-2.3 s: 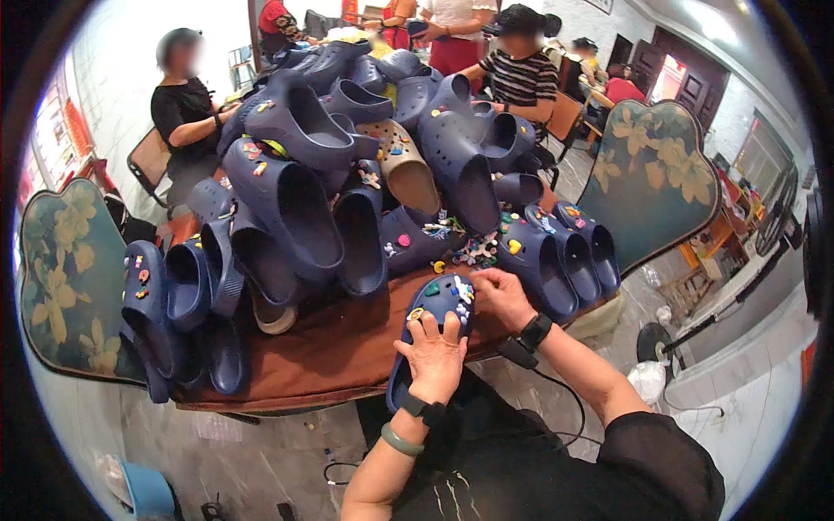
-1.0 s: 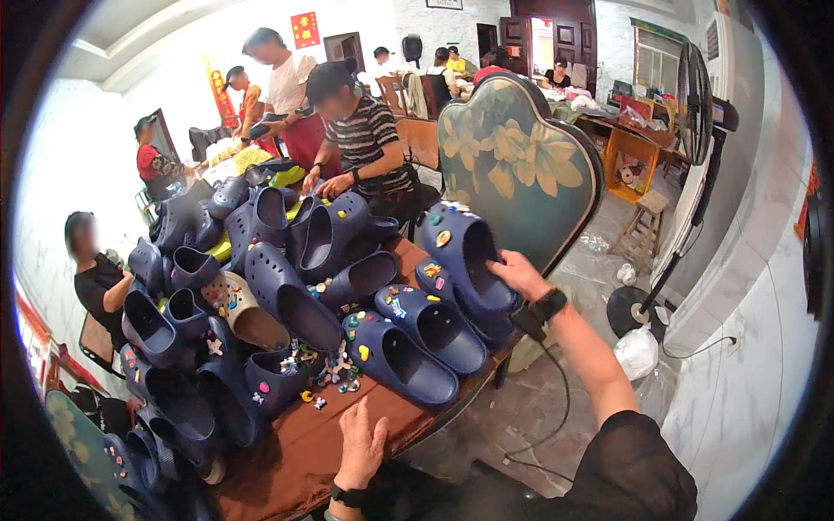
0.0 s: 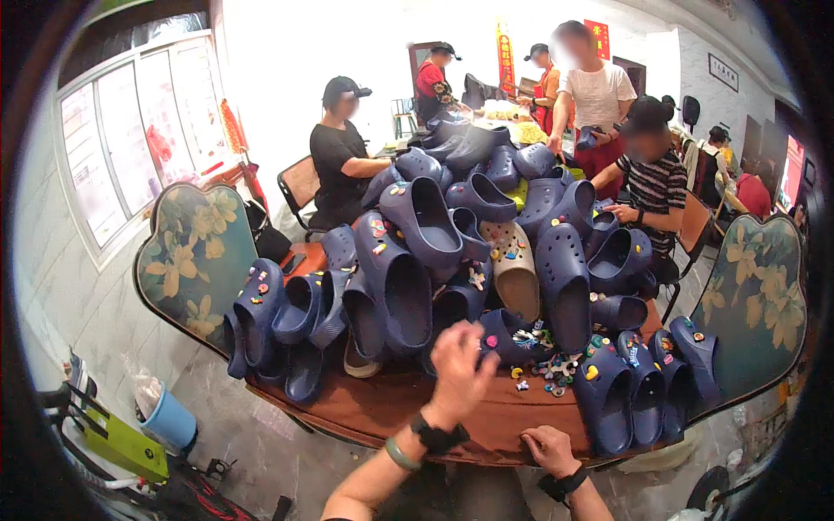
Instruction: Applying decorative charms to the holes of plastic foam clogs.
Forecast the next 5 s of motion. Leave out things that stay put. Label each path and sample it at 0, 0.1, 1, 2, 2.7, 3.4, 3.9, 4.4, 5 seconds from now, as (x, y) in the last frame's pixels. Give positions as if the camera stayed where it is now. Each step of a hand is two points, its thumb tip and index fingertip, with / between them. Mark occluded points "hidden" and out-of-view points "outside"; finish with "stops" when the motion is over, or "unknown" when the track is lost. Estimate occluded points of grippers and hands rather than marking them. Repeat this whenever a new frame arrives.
navy clog with yellow and pink charms: (424, 221) (424, 221) (460, 324) (336, 295) (308, 303) stops
navy perforated foam clog: (564, 284) (564, 284) (564, 284) (564, 284) (560, 281) (466, 402) (469, 425) (479, 425) (474, 432)
blue and white Alice lettering charm: hidden hidden hidden hidden hidden hidden hidden (541, 335) (516, 417)
left hand: (491, 357)/(480, 329) (464, 297)/(422, 270) (394, 390)/(406, 353) (281, 381)/(287, 345) (288, 360)/(298, 356) (448, 450)/(438, 409) (429, 426)/(444, 406) (489, 453)/(504, 423) (485, 464)/(499, 438)
right hand: (525, 438)/(527, 434) (525, 436)/(527, 433) (518, 439)/(520, 435) (526, 438)/(528, 433) (576, 307)/(584, 316) (500, 448)/(498, 432) (525, 345)/(519, 333) (551, 339)/(548, 342) (533, 416)/(520, 404)

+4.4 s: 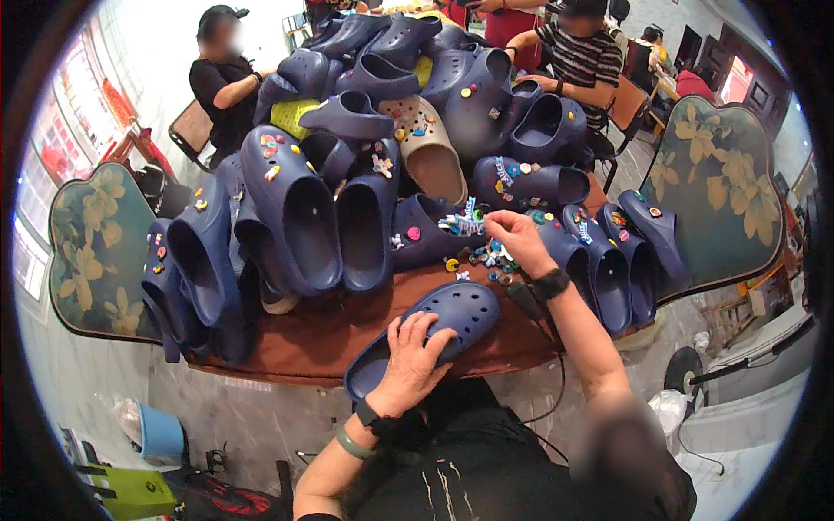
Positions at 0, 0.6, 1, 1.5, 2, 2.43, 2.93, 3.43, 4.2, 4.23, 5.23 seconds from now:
navy perforated foam clog: (425, 339) (419, 347) (419, 346) (416, 348) (394, 359) (397, 356) (424, 344) (424, 345) (418, 346) stops
blue and white Alice lettering charm: (472, 219) (464, 322) (454, 317) (441, 314) (425, 322) (431, 315) stops
round yellow charm: (451, 264) (451, 264) (451, 264) (451, 264) (451, 264) (451, 264) (451, 264) (462, 266) (465, 314) (465, 315) (472, 314)
left hand: (447, 367)/(453, 331) (446, 381)/(452, 351) (444, 378)/(452, 346) (449, 383)/(437, 338) (460, 377)/(442, 327) (462, 371)/(444, 322) (451, 381)/(433, 336) (450, 383)/(428, 335) (449, 382)/(425, 330) stops
right hand: (485, 222)/(482, 226) (485, 315)/(465, 304) (470, 329)/(456, 312) (453, 327)/(449, 317) (467, 323)/(459, 318) (479, 296)/(465, 290) (482, 261)/(479, 257) (471, 268)/(468, 261) (481, 326)/(480, 318) (480, 326)/(480, 318) (484, 321)/(479, 311)

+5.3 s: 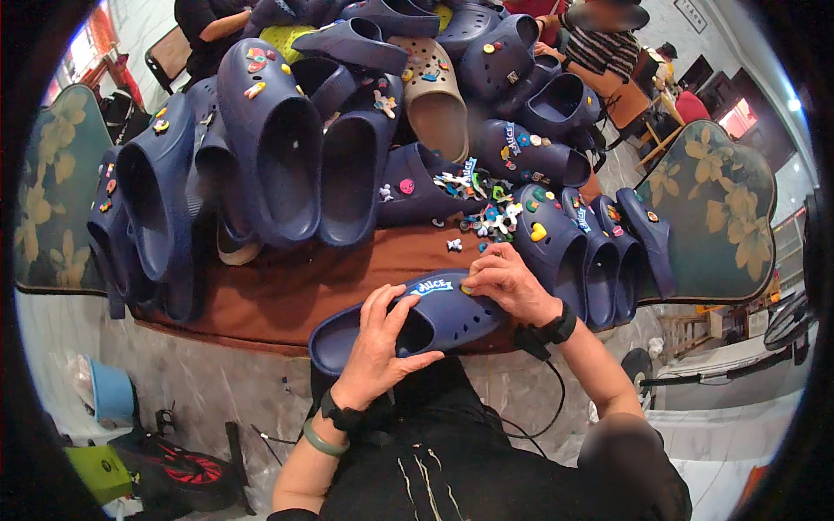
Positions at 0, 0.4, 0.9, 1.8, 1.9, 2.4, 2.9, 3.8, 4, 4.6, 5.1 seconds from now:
navy perforated foam clog: (407, 323) (404, 322) (402, 323) (402, 322) (402, 323) (401, 319) (407, 316) (416, 306) stops
round yellow charm: (467, 287) (467, 283) (464, 286) (466, 287) (464, 288) (462, 282) (463, 258) stops
small white figure charm: (455, 244) (455, 244) (455, 244) (455, 244) (455, 244) (455, 244) (464, 229) (453, 314) stops
left hand: (436, 357)/(416, 297) (439, 358)/(418, 298) (440, 360)/(422, 300) (441, 359)/(422, 296) (441, 358)/(422, 295) (438, 354)/(419, 293) (435, 350)/(415, 292) (432, 336)/(405, 279) stops
right hand: (474, 296)/(467, 287) (476, 292)/(474, 279) (480, 297)/(474, 289) (477, 289)/(477, 283) (478, 288)/(478, 279) (482, 281)/(476, 271) (470, 242)/(467, 236) (460, 337)/(457, 316) (458, 342)/(452, 319) (489, 261)/(490, 250) (493, 285)/(487, 283)

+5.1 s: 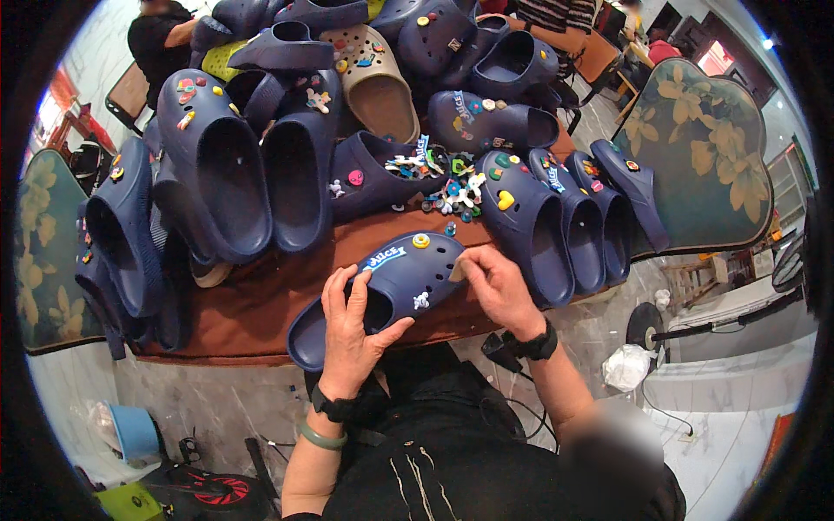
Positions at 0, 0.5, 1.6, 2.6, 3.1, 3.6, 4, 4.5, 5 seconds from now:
brown half-round charm: (457, 271) (443, 278) (439, 280) (441, 278) (438, 278) (440, 277) (439, 275) stops
right hand: (464, 264)/(458, 262) (449, 274)/(447, 265) (449, 308)/(434, 280) (457, 305)/(440, 284) (447, 308)/(434, 285) (447, 280)/(452, 272) (449, 269)/(447, 261) (450, 283)/(445, 277) (449, 282)/(440, 275)

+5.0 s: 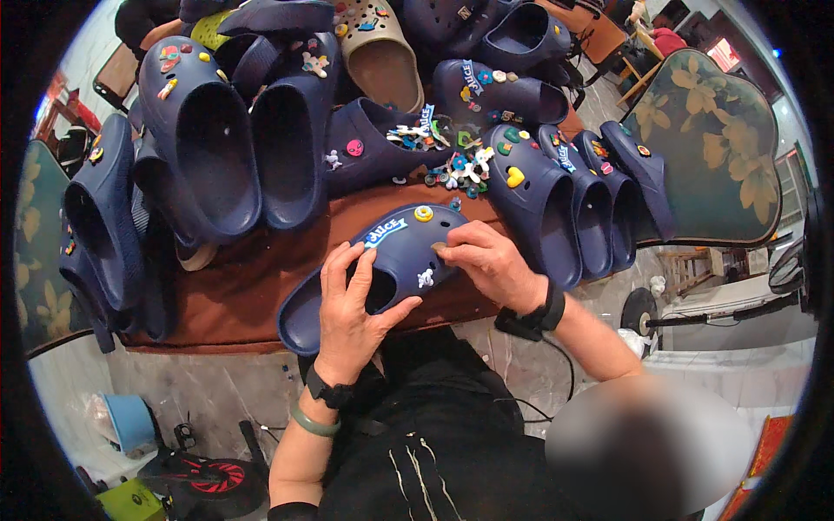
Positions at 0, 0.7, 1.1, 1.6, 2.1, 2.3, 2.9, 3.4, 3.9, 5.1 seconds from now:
brown half-round charm: (439, 249) (442, 250) (435, 252) (435, 250) (425, 258) (428, 258) (421, 257) (430, 262) stops
small round teal charm: (455, 204) (455, 204) (455, 204) (455, 204) (455, 204) (455, 204) (455, 204) (449, 203) (436, 232) hidden
left hand: (410, 301)/(373, 250) (410, 302)/(376, 254) (409, 300)/(375, 253) (400, 298)/(365, 252) (387, 307)/(354, 260) (377, 299)/(341, 270) (406, 287)/(383, 296) (401, 305)/(361, 250) (405, 304)/(369, 257) (301, 296)/(291, 259)
right hand: (453, 263)/(444, 254) (462, 258)/(444, 250) (446, 283)/(440, 253) (462, 215)/(461, 207) (444, 263)/(443, 255) (443, 276)/(441, 260) (433, 278)/(430, 265) (449, 209)/(446, 201) (438, 228)/(437, 226) (425, 232)/(433, 221)

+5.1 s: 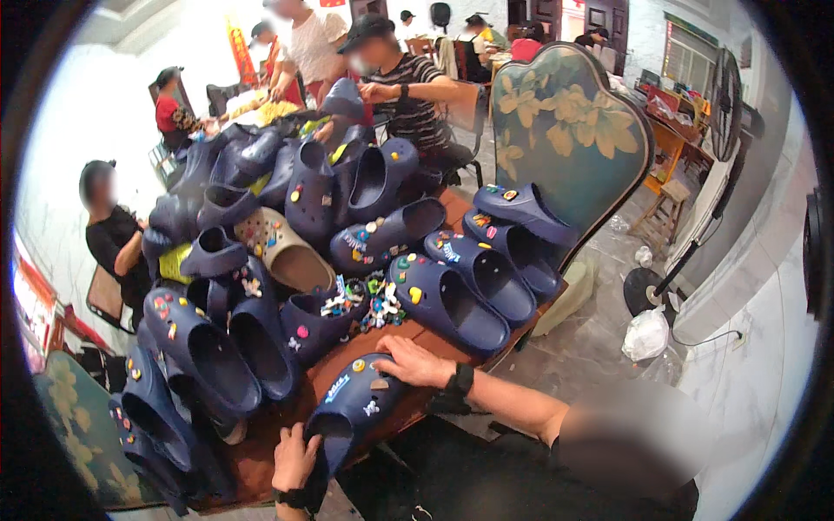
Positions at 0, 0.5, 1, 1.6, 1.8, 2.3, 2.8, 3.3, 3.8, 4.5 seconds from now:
navy perforated foam clog: (354, 410) (397, 316) (500, 232) (487, 234) stops
navy clog with heart and rabbit charms: (215, 253) (215, 253) (215, 253) (215, 253) (215, 253) (209, 244) (356, 394) (350, 415) (344, 418) (343, 426)
left hand: (316, 440)/(300, 418) (396, 397)/(378, 364) (453, 424)/(443, 403) (309, 333)/(294, 310) (254, 276)/(215, 273) (236, 263)/(216, 262) (323, 458)/(321, 426) (329, 451)/(293, 432) (374, 435)/(326, 408) (377, 441)/(329, 413)
right hand: (376, 364)/(381, 353) (423, 402)/(425, 353) (531, 233)/(532, 238) (483, 329)/(480, 328) (430, 389)/(428, 385) (413, 390)/(411, 384) (422, 365)/(420, 362) (398, 361)/(394, 347) (389, 401)/(359, 363) (373, 396)/(372, 375)

